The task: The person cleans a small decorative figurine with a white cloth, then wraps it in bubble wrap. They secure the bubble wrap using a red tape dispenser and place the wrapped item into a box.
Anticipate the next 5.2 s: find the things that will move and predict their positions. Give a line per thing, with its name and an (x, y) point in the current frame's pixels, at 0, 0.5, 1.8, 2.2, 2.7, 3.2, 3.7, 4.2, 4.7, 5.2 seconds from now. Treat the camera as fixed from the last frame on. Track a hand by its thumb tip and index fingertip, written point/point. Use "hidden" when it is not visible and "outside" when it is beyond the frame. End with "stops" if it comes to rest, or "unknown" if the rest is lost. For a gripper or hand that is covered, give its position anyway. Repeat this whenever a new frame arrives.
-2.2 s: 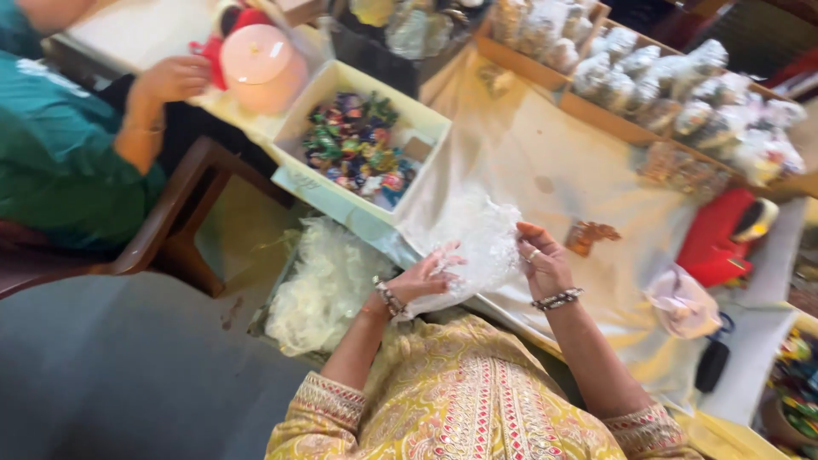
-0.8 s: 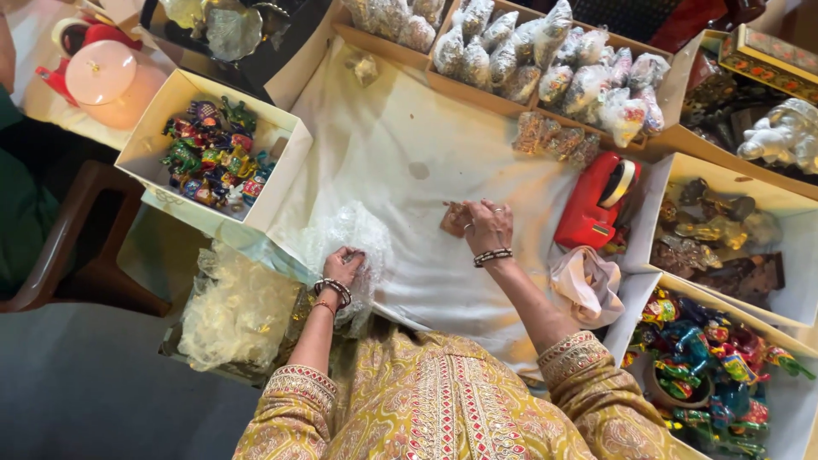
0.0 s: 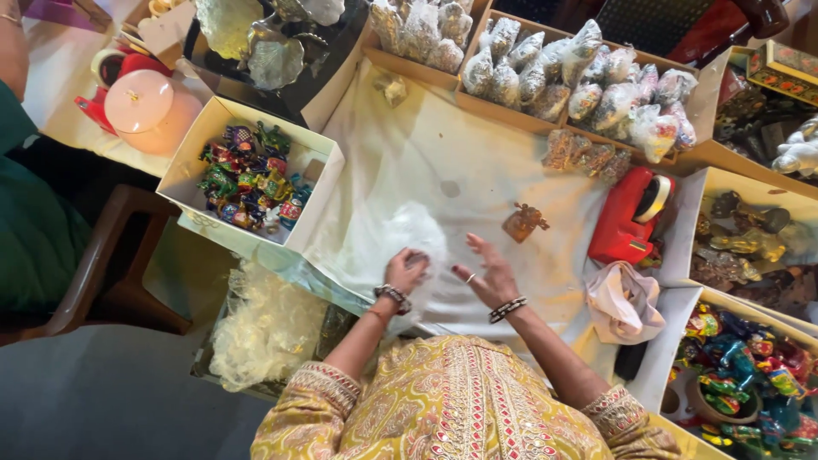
clear bubble wrap sheet: (413, 243) (426, 236) (455, 240) (449, 239) (440, 239) (444, 252) (476, 232) (446, 262) (453, 259) (441, 262)
left hand: (427, 258)/(425, 256) (423, 248)/(419, 244) (210, 274)/(199, 274) (310, 321)/(277, 304) (263, 263)/(260, 256) (449, 254)/(455, 251) (411, 225)/(418, 224) (426, 250)/(433, 246) (417, 252)/(423, 243) (410, 251)/(410, 232)
right hand: (459, 264)/(473, 235) (471, 252)/(468, 252) (491, 260)/(491, 255) (484, 249)/(484, 243) (481, 243)/(480, 237) (488, 240)/(477, 240) (549, 230)/(540, 229) (455, 267)/(455, 261) (490, 255)/(483, 247) (478, 270)/(481, 264)

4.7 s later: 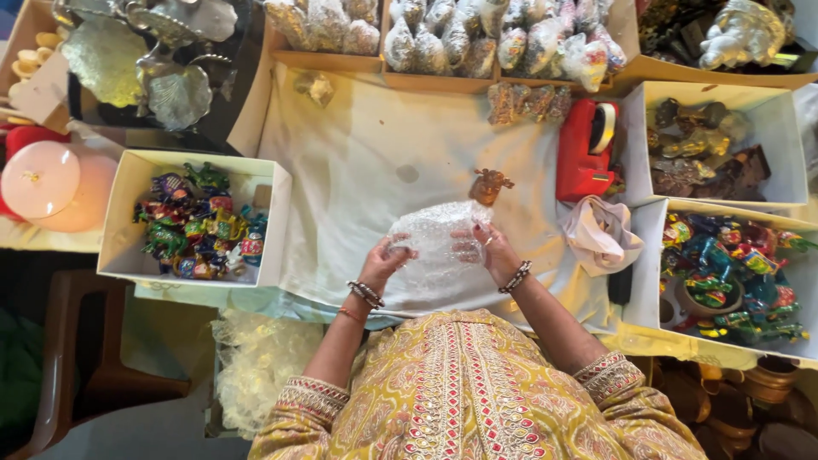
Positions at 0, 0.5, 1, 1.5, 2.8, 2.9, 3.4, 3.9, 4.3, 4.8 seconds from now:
clear bubble wrap sheet: (438, 243) (427, 248) (422, 239) (428, 244) (414, 248) (416, 246) (433, 257) (419, 232) (439, 239) (450, 236)
left hand: (401, 246)/(404, 235) (394, 247)/(388, 228) (406, 256)/(368, 222) (389, 231)/(371, 223) (409, 210)/(408, 200) (401, 186)/(400, 182) (424, 246)/(425, 236) (400, 172)/(395, 165) (421, 262)/(424, 246) (436, 263)/(431, 230)
right hand: (474, 228)/(465, 221) (466, 245)/(467, 238) (465, 229)/(476, 213) (449, 292)/(437, 261) (450, 285)/(448, 263) (450, 285)/(448, 263) (450, 284)/(449, 261) (449, 283)/(448, 260) (490, 259)/(477, 248) (450, 266)/(455, 232)

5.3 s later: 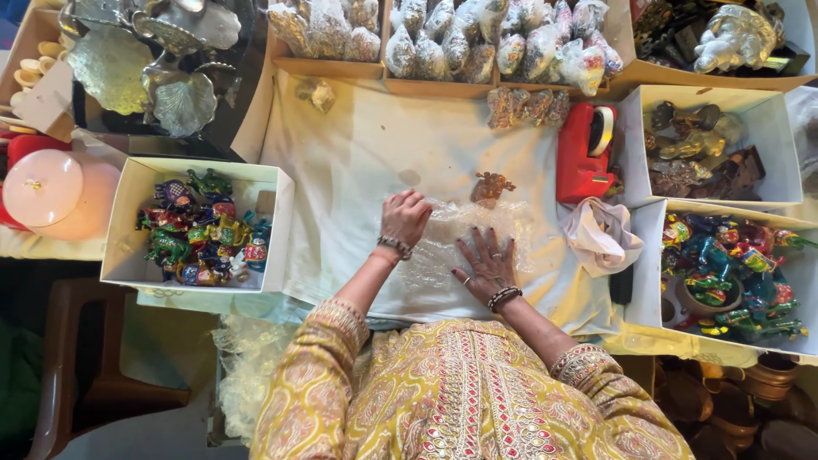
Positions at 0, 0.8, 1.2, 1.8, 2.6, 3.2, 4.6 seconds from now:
left hand: (430, 209)/(428, 207) (450, 209)/(446, 208) (445, 260)/(450, 232) (449, 258)/(458, 233) (456, 269)/(462, 239) (456, 269)/(463, 239) (546, 433)/(603, 424)
right hand: (454, 271)/(459, 239) (452, 274)/(457, 241) (455, 285)/(461, 257) (464, 231)/(459, 220) (476, 209)/(477, 201) (469, 207)/(473, 204) (493, 281)/(499, 240)

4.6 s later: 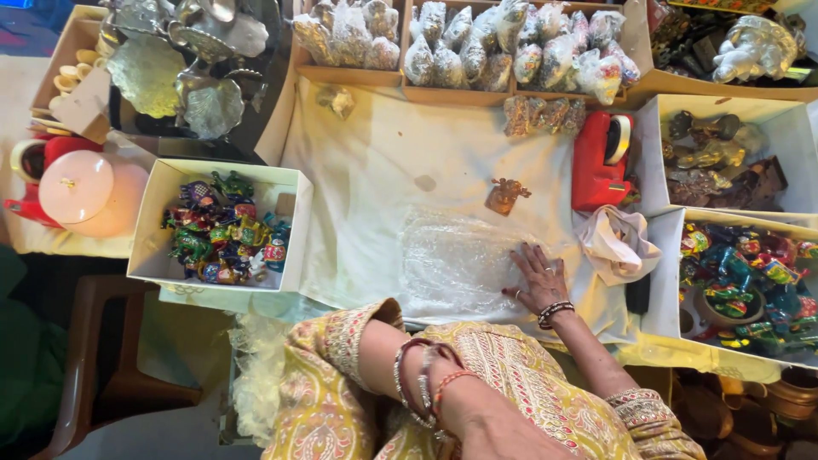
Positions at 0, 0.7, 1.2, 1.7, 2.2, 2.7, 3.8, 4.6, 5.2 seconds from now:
clear bubble wrap sheet: (470, 264) (455, 251) (478, 270) (478, 270) (472, 263) (484, 257) (479, 261) (476, 256) (458, 239)
small copper-brown figurine: (506, 195) (506, 195) (506, 195) (502, 203) (497, 249) (472, 277) (474, 260) (478, 263) hidden
left hand: (556, 454)/(615, 447) (531, 278)/(572, 237) (464, 306)/(466, 258) (464, 310)/(467, 258) (465, 311)/(467, 257) (464, 309)/(452, 239) (462, 302)/(456, 243) (467, 297)/(462, 296) (486, 253)/(486, 249)
right hand: (506, 294)/(512, 253) (505, 294)/(519, 252) (513, 264)/(522, 242) (512, 204)/(511, 192) (492, 244)/(503, 246) (483, 270)/(483, 263) (490, 267)/(488, 258) (510, 291)/(507, 285) (506, 242)/(515, 243)

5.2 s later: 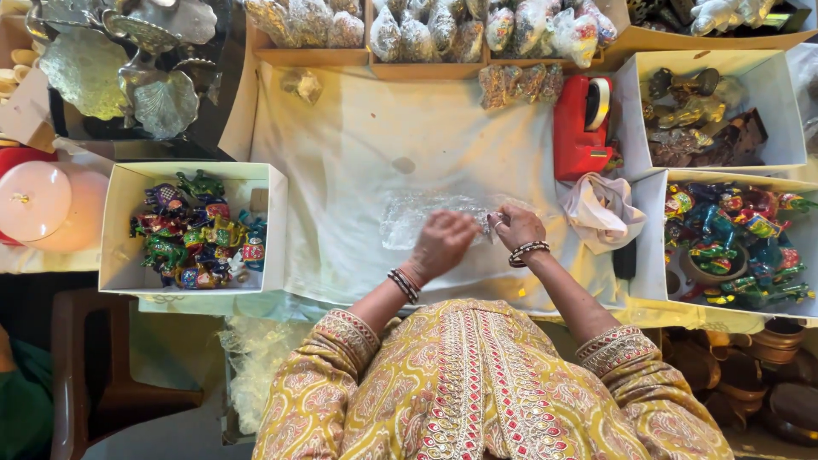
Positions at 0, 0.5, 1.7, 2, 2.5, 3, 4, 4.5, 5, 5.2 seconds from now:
clear bubble wrap sheet: (441, 217) (456, 221) (452, 222) (450, 223) (429, 222) (425, 226) (456, 219) (463, 221) (457, 226) (456, 233)
left hand: (470, 229)/(470, 225) (479, 263)/(487, 226) (474, 265)/(478, 229) (469, 265)/(476, 230) (465, 263)/(468, 236) (398, 256)/(396, 256) (466, 250)/(462, 239) (459, 255)/(468, 234) (462, 253)/(466, 244) (455, 248)/(457, 242)
right hand: (490, 217)/(498, 216) (556, 232)/(555, 235) (515, 223)/(517, 218) (518, 206)/(515, 214) (479, 244)/(470, 228) (475, 245)/(465, 231) (478, 248)/(473, 234) (491, 203)/(490, 201) (468, 227)/(469, 223) (472, 247)/(469, 240)

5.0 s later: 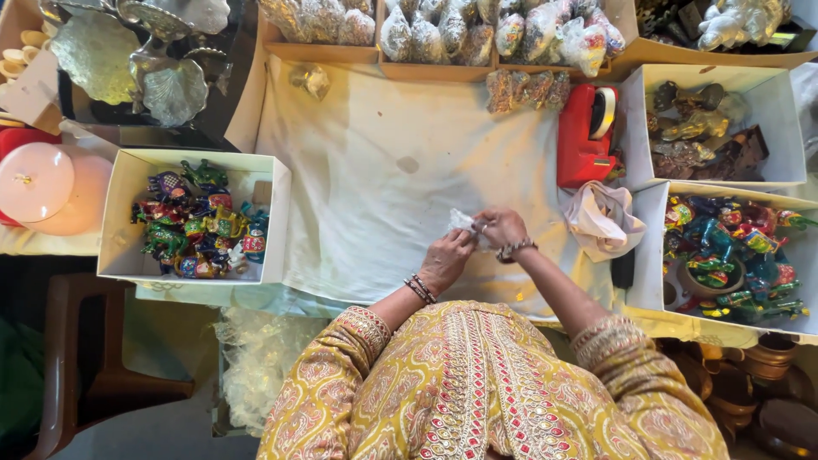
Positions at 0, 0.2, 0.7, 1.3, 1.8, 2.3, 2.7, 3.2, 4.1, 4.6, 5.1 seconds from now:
clear bubble wrap sheet: (464, 224) (463, 230) (476, 234) (465, 224) (469, 228) (473, 231) (472, 236) (470, 239) (449, 204) (451, 220) (458, 237)
small copper-brown figurine: hidden hidden hidden hidden hidden hidden hidden hidden (446, 208) (447, 221) (452, 236)
left hand: (469, 251)/(473, 241) (462, 245)/(464, 239) (463, 241)/(464, 240) (465, 240)/(464, 225) (460, 243)/(464, 230) (464, 239)/(465, 228) (463, 241)/(463, 237) (465, 244)/(463, 237) (451, 217)/(455, 217) (449, 226)/(453, 229) (458, 256)/(460, 248)
right hand: (475, 224)/(476, 220) (479, 244)/(476, 238) (486, 254)/(475, 241) (476, 236)/(477, 225) (470, 264)/(476, 240) (488, 232)/(489, 225) (478, 253)/(479, 229) (474, 247)/(472, 232) (466, 238)/(462, 219) (459, 253)/(461, 242) (468, 251)/(468, 248)

